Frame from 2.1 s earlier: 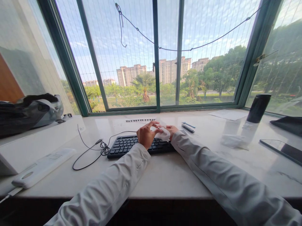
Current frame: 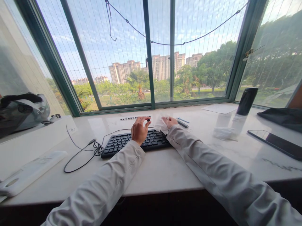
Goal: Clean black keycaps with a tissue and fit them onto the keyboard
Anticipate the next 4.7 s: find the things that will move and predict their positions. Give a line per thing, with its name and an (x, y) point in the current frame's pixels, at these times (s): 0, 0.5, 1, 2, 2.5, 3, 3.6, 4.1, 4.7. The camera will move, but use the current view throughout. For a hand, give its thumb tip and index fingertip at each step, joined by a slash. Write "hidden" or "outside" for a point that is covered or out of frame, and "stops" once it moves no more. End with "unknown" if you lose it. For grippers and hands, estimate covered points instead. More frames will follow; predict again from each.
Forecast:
white tissue: hidden (158, 132) (158, 134) (164, 132) (164, 132) (162, 134) (161, 134) (160, 133) (162, 131)
left hand: (150, 121)/(150, 118) (156, 126)/(150, 124) (154, 125)/(152, 124) (154, 132)/(154, 132) (154, 132)/(153, 132) (149, 134)/(153, 133) (150, 135)/(152, 135) (147, 133)/(153, 132) (140, 126)/(143, 126)

